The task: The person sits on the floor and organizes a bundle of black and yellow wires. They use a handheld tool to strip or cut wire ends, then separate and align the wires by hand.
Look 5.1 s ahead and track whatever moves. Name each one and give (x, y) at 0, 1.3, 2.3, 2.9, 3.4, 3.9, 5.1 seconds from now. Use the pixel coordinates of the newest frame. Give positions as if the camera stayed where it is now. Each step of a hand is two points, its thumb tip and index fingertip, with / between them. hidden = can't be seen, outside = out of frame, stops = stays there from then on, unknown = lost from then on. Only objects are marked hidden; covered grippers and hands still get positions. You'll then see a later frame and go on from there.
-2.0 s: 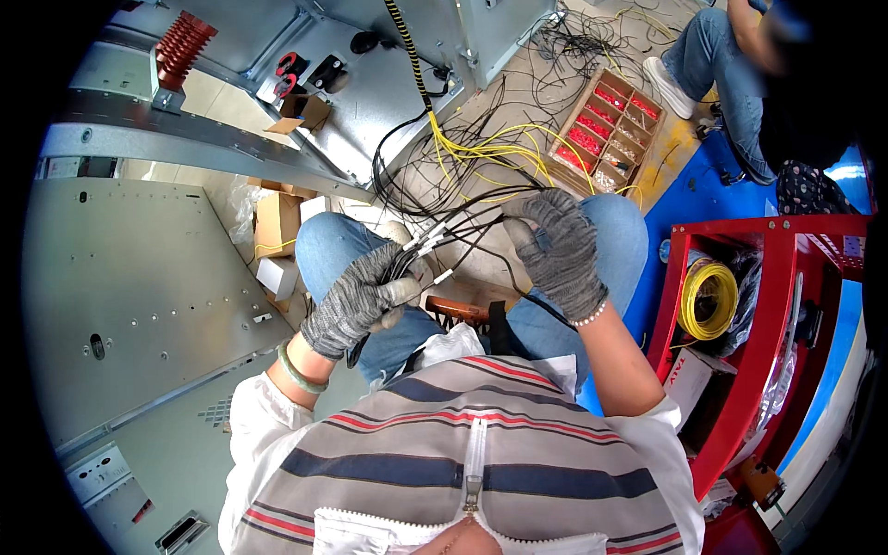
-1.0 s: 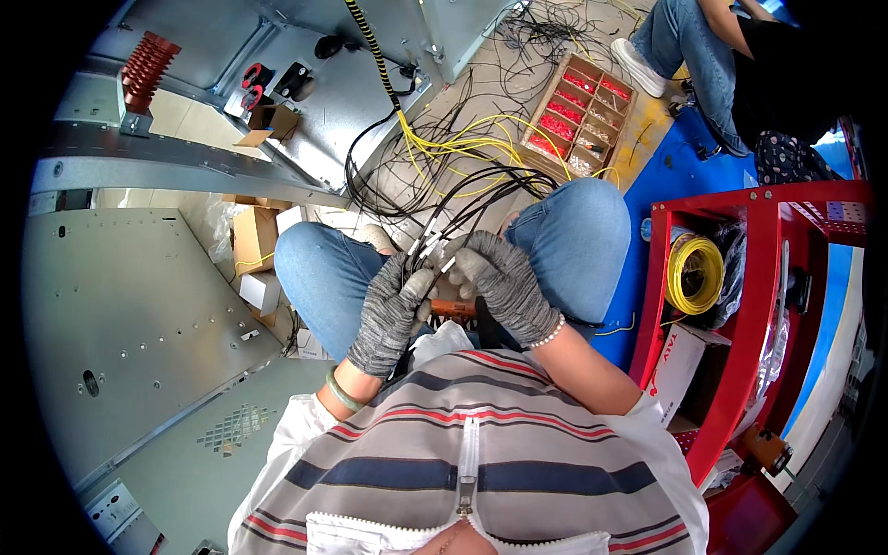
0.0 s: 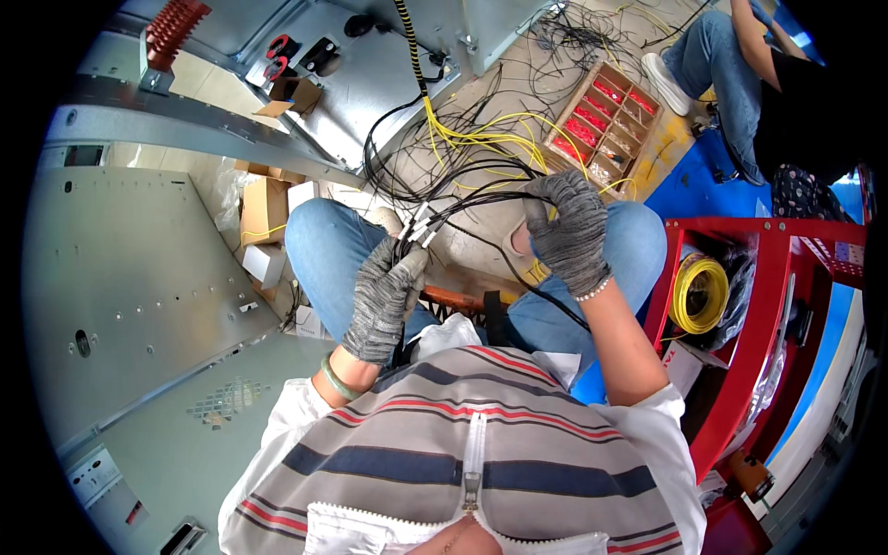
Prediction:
bundle of black wires with white sleeves: (436, 219) (459, 243) (467, 259) (456, 257) (462, 279) (459, 272) (464, 288)
left hand: (419, 253)/(420, 260) (441, 283)/(448, 264) (443, 292)/(450, 290) (428, 269)/(448, 294) (437, 279)/(457, 313) (433, 274)/(449, 299) (443, 286)/(453, 319)
right hand: (534, 199)/(534, 188) (521, 240)/(506, 214) (542, 260)/(524, 253) (642, 163)/(638, 152) (478, 261)/(473, 242) (479, 256)/(471, 238) (472, 256)/(462, 244)

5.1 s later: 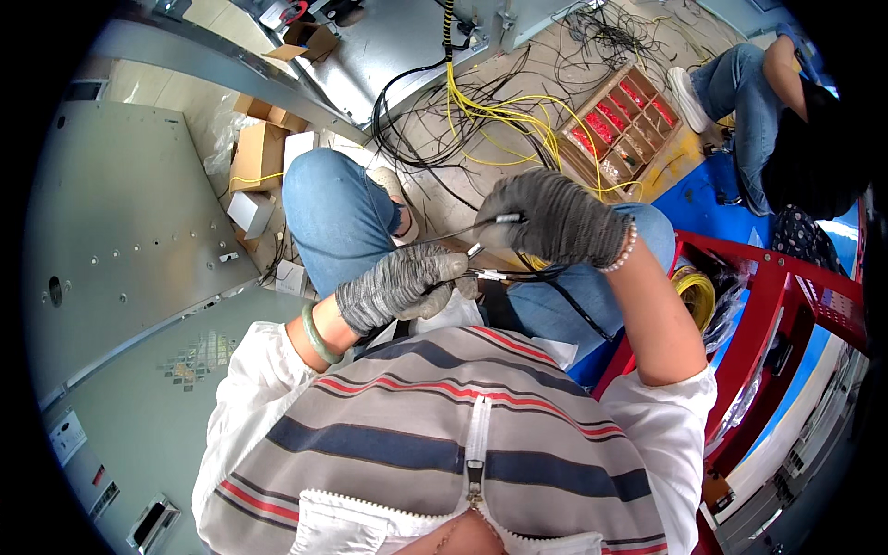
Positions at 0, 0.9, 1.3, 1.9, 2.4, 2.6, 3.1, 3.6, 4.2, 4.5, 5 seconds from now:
bundle of black wires with white sleeves: (486, 264) (494, 216) (454, 231) (442, 292) (516, 193) (527, 148) (510, 219) (482, 216) (461, 122) (520, 85) (458, 56)
left hand: (466, 258)/(469, 294) (441, 244)/(433, 243) (390, 246)/(385, 245) (337, 301)/(327, 288) (499, 171)/(496, 156) (492, 207)/(490, 214) (470, 219)/(475, 196) (447, 191)/(461, 191) (480, 80)/(482, 66) (540, 42)/(528, 23) (454, 9)/(448, 16)
right hand: (498, 231)/(488, 216) (523, 197)/(515, 165) (697, 137)/(705, 132) (706, 104)/(685, 99) (578, 139)/(568, 114) (573, 173)/(568, 148) (548, 196)/(556, 202) (502, 233)/(514, 214) (678, 190)/(654, 175) (671, 163)/(644, 148) (590, 254)/(576, 238)

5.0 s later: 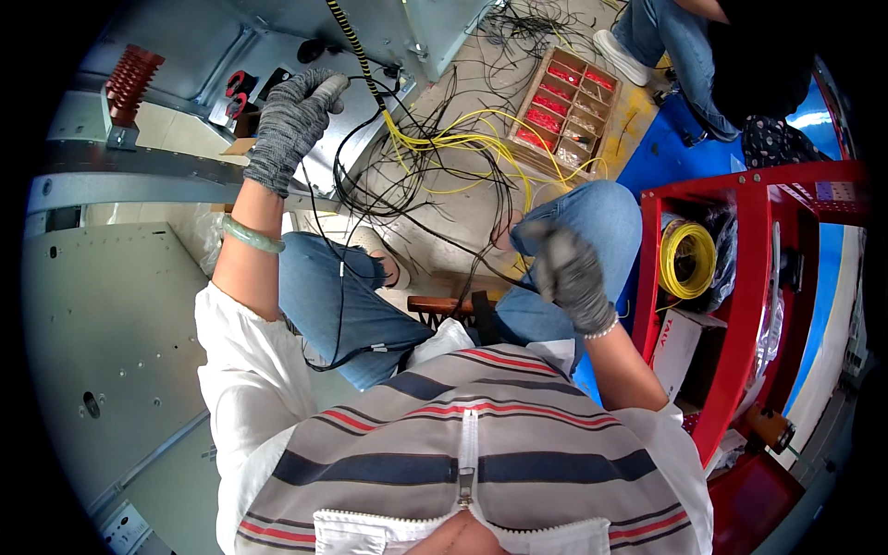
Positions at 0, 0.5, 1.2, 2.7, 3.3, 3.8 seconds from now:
bundle of black wires with white sleeves: (364, 118) (376, 93) (445, 257) (445, 241) (307, 161) (325, 109)
single black wire with white sleeve: hidden hidden hidden hidden (549, 277) (539, 250)
left hand: (343, 79)/(344, 86) (369, 84)/(362, 61) (431, 170)/(474, 127) (469, 274)/(469, 255) (288, 128)/(307, 139) (296, 40)/(352, 64)
right hand: (541, 253)/(527, 241) (520, 219)/(508, 223) (620, 214)/(603, 246) (463, 190)/(447, 197) (533, 234)/(515, 224) (567, 216)/(561, 207)

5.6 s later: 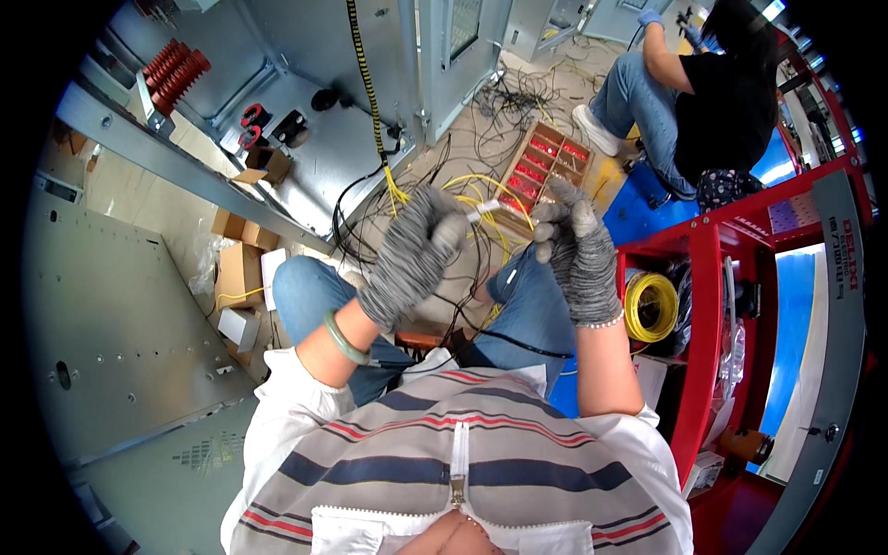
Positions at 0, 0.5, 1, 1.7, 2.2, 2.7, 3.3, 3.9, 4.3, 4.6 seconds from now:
bundle of black wires with white sleeves: (479, 212) (481, 242) (490, 253) (472, 257) (401, 244) (411, 267) (400, 268) (398, 269) (391, 265) (384, 269)
single black wire with white sleeve: (513, 276) (513, 276) (513, 276) (513, 276) (513, 276) (496, 268) (503, 270) (507, 268) (510, 264) (513, 264)
left hand: (459, 220)/(454, 211) (450, 249)/(461, 233) (484, 252)/(492, 269) (465, 275)/(483, 248) (409, 252)/(422, 250) (416, 277)/(426, 279) (407, 277)/(418, 277) (404, 278)/(415, 275) (399, 273)/(410, 273) (397, 277)/(404, 276)
right hand: (581, 203)/(552, 191) (538, 215)/(500, 222) (550, 187)/(529, 209) (541, 167)/(522, 188) (530, 224)/(524, 227) (491, 280)/(488, 282) (501, 285)/(493, 278) (509, 282)/(498, 276) (516, 273)/(506, 270) (522, 270)/(512, 265)

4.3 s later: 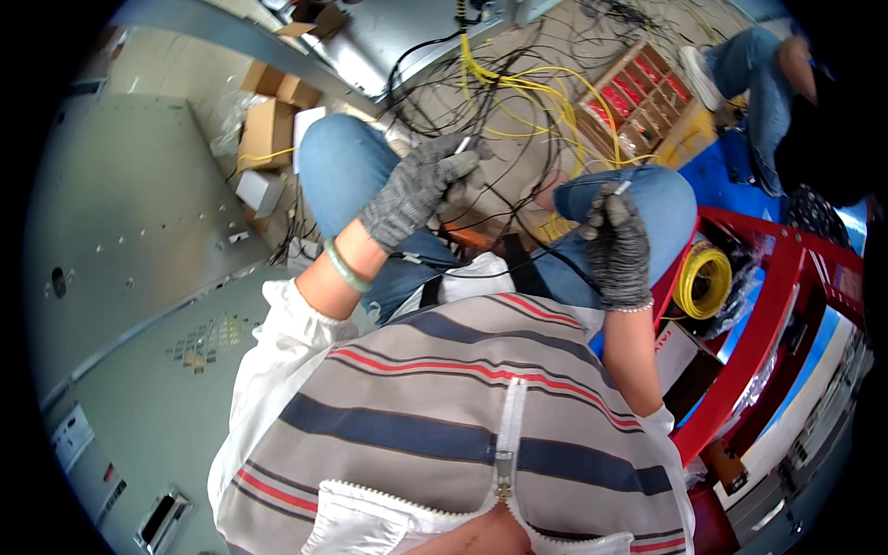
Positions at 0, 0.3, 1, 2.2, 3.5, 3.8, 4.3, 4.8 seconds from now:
bundle of black wires with white sleeves: (465, 143) (454, 145) (458, 143) (493, 161) (495, 158) (497, 157) (490, 155) (430, 131)
single black wire with white sleeve: (620, 189) (624, 190) (649, 184) (620, 181) (603, 179) (603, 179) (620, 180) (699, 220)
left hand: (474, 156)/(486, 158) (470, 159)/(478, 159) (463, 149)/(476, 163) (490, 192)/(514, 156) (494, 178)/(503, 158) (494, 174)/(504, 159) (483, 171)/(494, 160) (436, 161)/(444, 141)
right hand: (617, 199)/(604, 191) (624, 198)/(613, 188) (652, 195)/(637, 181) (616, 193)/(594, 177) (598, 194)/(581, 179) (598, 195)/(580, 179) (619, 193)/(601, 180) (716, 221)/(709, 213)

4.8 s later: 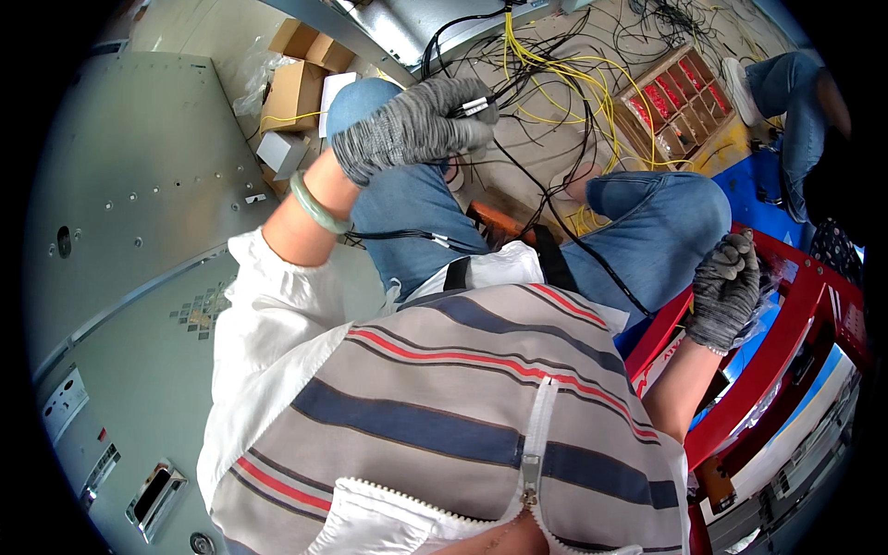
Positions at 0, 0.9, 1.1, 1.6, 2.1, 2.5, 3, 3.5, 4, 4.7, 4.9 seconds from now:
bundle of black wires with white sleeves: (477, 105) (469, 187) (471, 112) (467, 114) (487, 152) (486, 161) (464, 157) (460, 163) (433, 110) (436, 86) (483, 96)
single black wire with white sleeve: (735, 239) (723, 195) (697, 183) (431, 233) (410, 265) stops
single black wire with white sleeve: hidden hidden hidden hidden hidden hidden (623, 150) (775, 198) (688, 128) (569, 102) (522, 117)
left hand: (481, 138)/(490, 117) (448, 213)/(463, 200) (456, 131)/(466, 127) (448, 115)/(452, 116) (461, 181)/(472, 158) (474, 195)/(486, 152) (455, 187)/(463, 149) (448, 195)/(447, 175) (443, 123)/(442, 125) (452, 91)/(447, 106) (507, 96)/(507, 110)
right hand: (750, 242)/(745, 233) (731, 203)/(717, 186) (719, 201)/(697, 184) (432, 251)/(430, 253) (533, 183)/(531, 172) (509, 191)/(509, 184) (640, 162)/(639, 154) (774, 194)/(764, 177) (680, 137)/(656, 130) (561, 124)/(548, 119) (522, 140)/(516, 127)

